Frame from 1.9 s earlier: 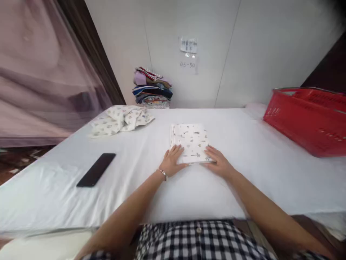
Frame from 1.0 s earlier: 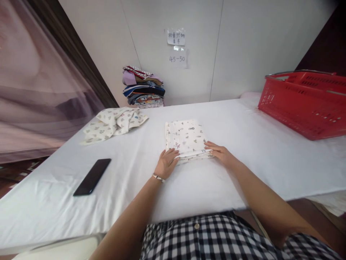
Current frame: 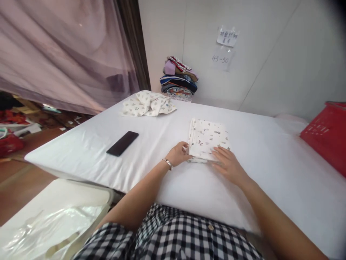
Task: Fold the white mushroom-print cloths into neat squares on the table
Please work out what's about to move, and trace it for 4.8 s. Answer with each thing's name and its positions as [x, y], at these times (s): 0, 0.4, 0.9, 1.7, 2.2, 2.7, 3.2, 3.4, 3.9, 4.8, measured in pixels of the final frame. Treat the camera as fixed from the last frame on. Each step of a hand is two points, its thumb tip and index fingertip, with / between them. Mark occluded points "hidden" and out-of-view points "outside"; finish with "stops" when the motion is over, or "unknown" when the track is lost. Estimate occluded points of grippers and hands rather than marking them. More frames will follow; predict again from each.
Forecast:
white cloth with small plant print: [208, 140] [208, 140] [205, 141] [203, 143] [201, 140] [201, 140] [201, 140] [201, 140] [204, 140] [212, 138]
left hand: [190, 157]/[188, 147] [190, 159]/[188, 156] [187, 150]/[185, 154] [188, 153]/[186, 159] [191, 152]/[188, 146] [190, 154]/[188, 150] [189, 155]/[188, 155] [189, 155]/[188, 154] [190, 154]/[188, 154] [193, 130]/[190, 138]
right hand: [214, 164]/[211, 152] [201, 154]/[197, 152] [200, 152]/[199, 154] [197, 160]/[192, 155] [202, 149]/[198, 146] [193, 128]/[193, 123] [191, 127]/[192, 122] [190, 127]/[191, 122] [226, 134]/[230, 131] [223, 136]/[219, 138]

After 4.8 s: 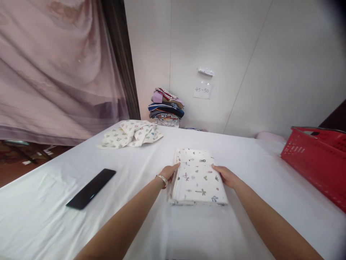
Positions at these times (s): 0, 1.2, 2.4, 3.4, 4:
white cloth with small plant print: [197, 177] [201, 176] [205, 181] [203, 182] [217, 179]
left hand: [180, 163]/[177, 171] [185, 165]/[175, 162] [189, 166]/[178, 164] unknown
right hand: [211, 167]/[208, 169] [213, 171]/[212, 165] [222, 166]/[229, 164] [219, 165]/[221, 165] [221, 176]/[218, 167]

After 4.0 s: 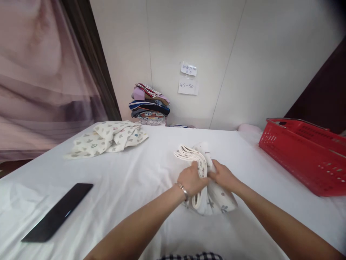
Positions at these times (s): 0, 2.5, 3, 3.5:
white cloth with small plant print: [207, 179] [330, 138] hidden hidden
right hand: [210, 173]/[207, 164] [338, 135]/outside [338, 138]/[329, 133] [213, 201]/[205, 197]

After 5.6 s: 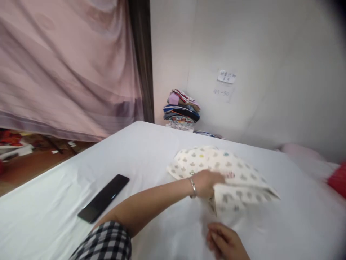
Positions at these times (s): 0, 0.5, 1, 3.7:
cream mushroom-print cloth: [222, 176] [239, 198] [234, 197] [227, 204]
left hand: [218, 192]/[224, 190] [217, 220]/[229, 214] [215, 234]/[231, 218] [178, 178]/[175, 179]
right hand: [211, 234]/[206, 237] [214, 250]/[207, 242] [250, 227]/[248, 201] [322, 247]/[320, 251]

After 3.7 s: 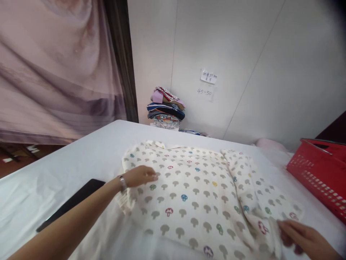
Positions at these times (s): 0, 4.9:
cream mushroom-print cloth: [203, 196] [182, 193]
left hand: [158, 178]/[156, 179] [154, 215]/[155, 198]
right hand: [276, 221]/[276, 224] [211, 172]/[210, 162]

